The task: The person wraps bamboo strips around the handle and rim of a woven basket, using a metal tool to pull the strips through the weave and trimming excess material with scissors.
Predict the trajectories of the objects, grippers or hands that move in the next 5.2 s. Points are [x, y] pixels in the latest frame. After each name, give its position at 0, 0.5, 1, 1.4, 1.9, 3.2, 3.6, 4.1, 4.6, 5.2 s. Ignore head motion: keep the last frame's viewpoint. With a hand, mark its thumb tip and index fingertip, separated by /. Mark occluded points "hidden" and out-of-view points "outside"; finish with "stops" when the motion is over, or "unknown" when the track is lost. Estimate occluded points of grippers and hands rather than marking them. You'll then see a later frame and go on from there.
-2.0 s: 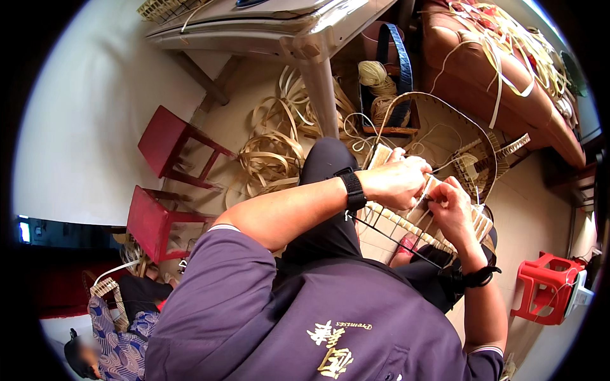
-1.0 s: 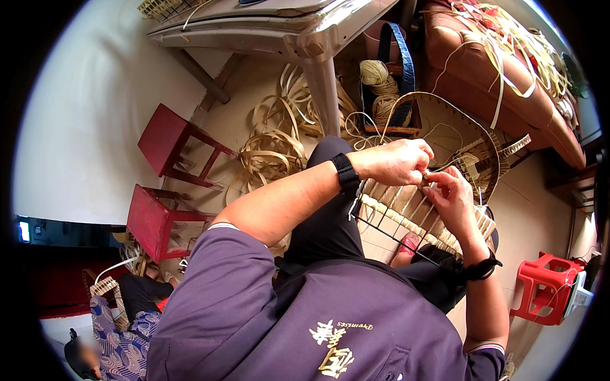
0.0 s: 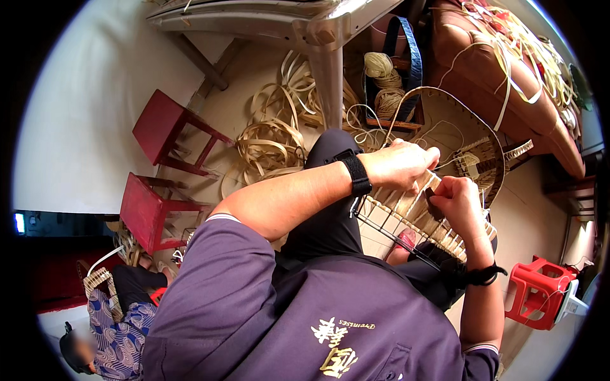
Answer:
wide brown bamboo strip: [435, 204] [431, 201] [433, 201] [431, 193] [428, 190] [422, 189] [418, 188] [412, 191] [413, 188] [415, 186]
left hand: [424, 201]/[432, 176] [415, 197]/[423, 199] [422, 198]/[426, 195] [422, 195]/[421, 191] [413, 191]/[415, 190] [420, 186]/[419, 181] [422, 187]/[422, 181] [416, 183]/[426, 176] [414, 187]/[419, 184] [415, 190]/[419, 187]
right hand: [442, 202]/[446, 199] [441, 204]/[443, 196] [436, 201]/[439, 198] [436, 196]/[438, 188] [435, 190]/[438, 191] [431, 189]/[435, 189] [430, 188]/[435, 179] [423, 195]/[427, 189] [426, 190]/[427, 186] [425, 186]/[433, 186]

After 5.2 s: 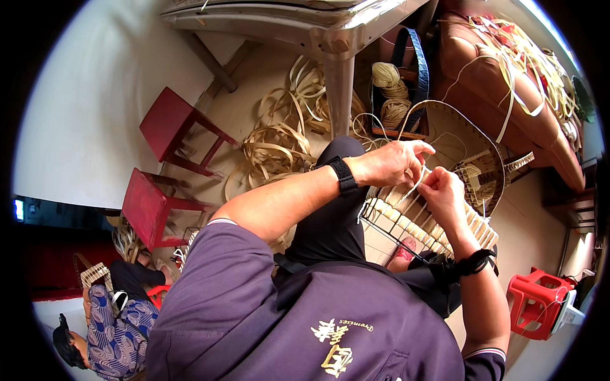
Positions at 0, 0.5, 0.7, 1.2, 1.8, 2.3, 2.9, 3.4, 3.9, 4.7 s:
wire-frame woven basket with arched handle: [426, 210] [430, 210] [433, 209] [437, 200] [473, 204] [470, 201] [467, 204] [490, 209] [470, 206] [469, 204]
wide brown bamboo strip: [418, 190] [421, 190] [424, 189] [430, 185] [442, 190] [461, 200] [458, 200] [483, 207] stops
left hand: [418, 193]/[422, 190] [420, 194]/[435, 177] [422, 193]/[440, 173] [394, 161]/[387, 159] [394, 143]/[391, 147] [434, 167]/[433, 172] [433, 169]/[430, 174] [434, 170]/[432, 174] [438, 171]/[436, 174] [431, 149]/[434, 166]
right hand: [428, 189]/[435, 190] [431, 184]/[438, 187] [439, 180]/[444, 183] [456, 187]/[450, 183] [463, 192]/[463, 185] [518, 210]/[520, 195] [518, 258]/[531, 256] [522, 257]/[525, 250] [529, 257]/[532, 251] [517, 269]/[517, 265]

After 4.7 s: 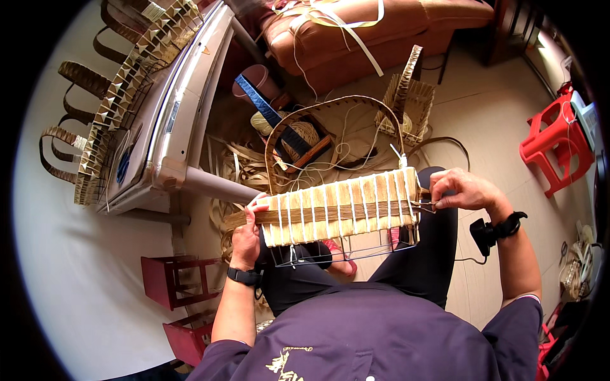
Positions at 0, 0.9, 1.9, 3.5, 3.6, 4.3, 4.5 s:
wire-frame woven basket with arched handle: [340, 207] [339, 205] [339, 206] [350, 204] [352, 204] [356, 197] [356, 198]
wide brown bamboo strip: [331, 213] [332, 208] [330, 207] [377, 194] [380, 195] [277, 208] [279, 206]
left hand: [252, 217]/[276, 217] [241, 216]/[264, 212] [240, 212]/[259, 210] [385, 204]/[384, 196] [394, 199]/[395, 192] [406, 189]/[400, 185] [409, 188]/[404, 185]
right hand: [446, 214]/[443, 211] [431, 196]/[429, 197] [427, 179]/[421, 183] [433, 193]/[433, 185] [433, 191]/[433, 184] [438, 181]/[437, 176] [438, 182]/[439, 176]

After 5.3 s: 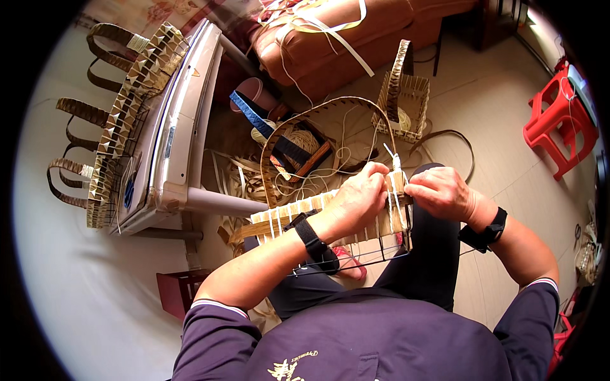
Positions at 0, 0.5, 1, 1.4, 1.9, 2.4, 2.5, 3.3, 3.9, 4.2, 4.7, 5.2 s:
wire-frame woven basket with arched handle: [334, 214] [333, 216] [332, 216] [332, 216] [332, 213] [336, 214] [334, 215] [314, 250] [300, 241] [305, 241] [291, 261] [278, 278]
wide brown bamboo strip: [262, 228] [259, 229] [258, 229] [261, 229] [261, 228] [265, 229] [264, 230] [262, 265] [277, 234] [280, 234] [262, 250] [218, 294]
left hand: [391, 201]/[387, 197] [395, 211]/[398, 199] [393, 209]/[390, 204] [392, 203]/[389, 200] [395, 199]/[390, 194] [395, 204]/[392, 201] [396, 203]/[391, 201] [249, 256]/[253, 253] [234, 245]/[241, 247] [237, 248]/[245, 248] [234, 251]/[246, 240] [209, 293]/[222, 281]
right hand: [423, 198]/[417, 193] [427, 201]/[422, 200] [411, 208]/[412, 203] [409, 207]/[406, 203] [419, 200]/[415, 196] [417, 203]/[414, 201] [415, 205]/[412, 203] [375, 211]/[374, 211] [372, 234]/[353, 209] [375, 231]/[355, 209] [358, 233]/[363, 228] [379, 233]/[387, 238]

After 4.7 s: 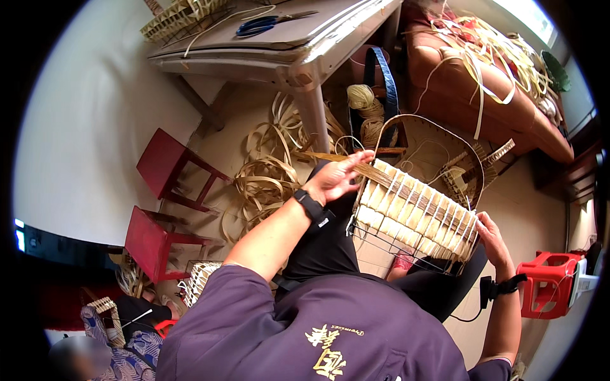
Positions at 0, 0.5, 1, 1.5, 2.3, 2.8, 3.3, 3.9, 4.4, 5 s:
wire-frame woven basket with arched handle: [416, 211] [403, 220] [388, 227] [390, 255] [400, 249] [436, 234] [457, 227] [434, 233] [424, 236] [426, 236]
wide brown bamboo strip: [393, 183] [396, 196] [403, 199] [410, 230] [457, 258] [478, 252] [455, 230] [439, 236] [430, 238] [434, 239]
left hand: [364, 162]/[377, 162] [409, 188]/[422, 186] [407, 195]/[409, 197] [416, 231]/[414, 220] [429, 233]/[426, 231] [446, 232]/[440, 231] [446, 211]/[444, 215] [431, 235]/[436, 223] [425, 243]/[428, 226] [429, 237]/[432, 222]
right hand: [483, 227]/[479, 226] [478, 237]/[476, 244] [493, 194]/[481, 171] [422, 232]/[406, 220] [509, 264]/[512, 247] [511, 257]/[508, 255] [471, 243]/[468, 240] [448, 240]/[454, 236] [437, 242]/[440, 238] [439, 240]/[447, 231]

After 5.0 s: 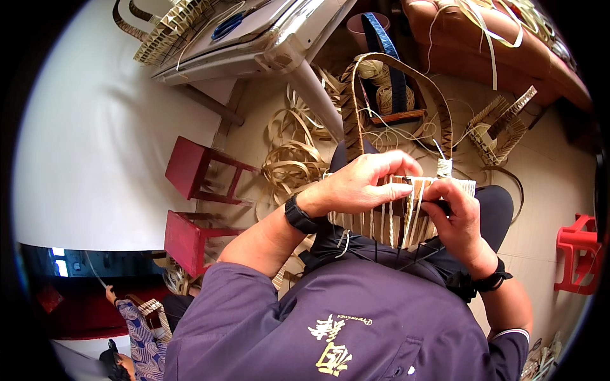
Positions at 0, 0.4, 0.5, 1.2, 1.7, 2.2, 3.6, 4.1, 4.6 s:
wire-frame woven basket with arched handle: [398, 207] [383, 205] [383, 206] [400, 201] [396, 201] [395, 202] [434, 194] [428, 185] [427, 183]
wide brown bamboo strip: [423, 209] [421, 209] [421, 210] [392, 198] [354, 189] [377, 199] [498, 192] [424, 181] [421, 180]
left hand: [415, 206]/[419, 189] [413, 225]/[397, 211] [415, 226]/[396, 213] [366, 193]/[353, 202] [294, 180]/[285, 194] [384, 182]/[388, 169] [499, 207]/[514, 166] [456, 243]/[471, 215] [453, 242]/[472, 213]
right hand: [431, 209]/[436, 199] [434, 204]/[436, 192] [432, 204]/[433, 194] [470, 201]/[423, 176] [434, 220]/[422, 175] [448, 204]/[441, 180] [506, 204]/[501, 193] [491, 195]/[496, 203] [489, 196]/[495, 198]

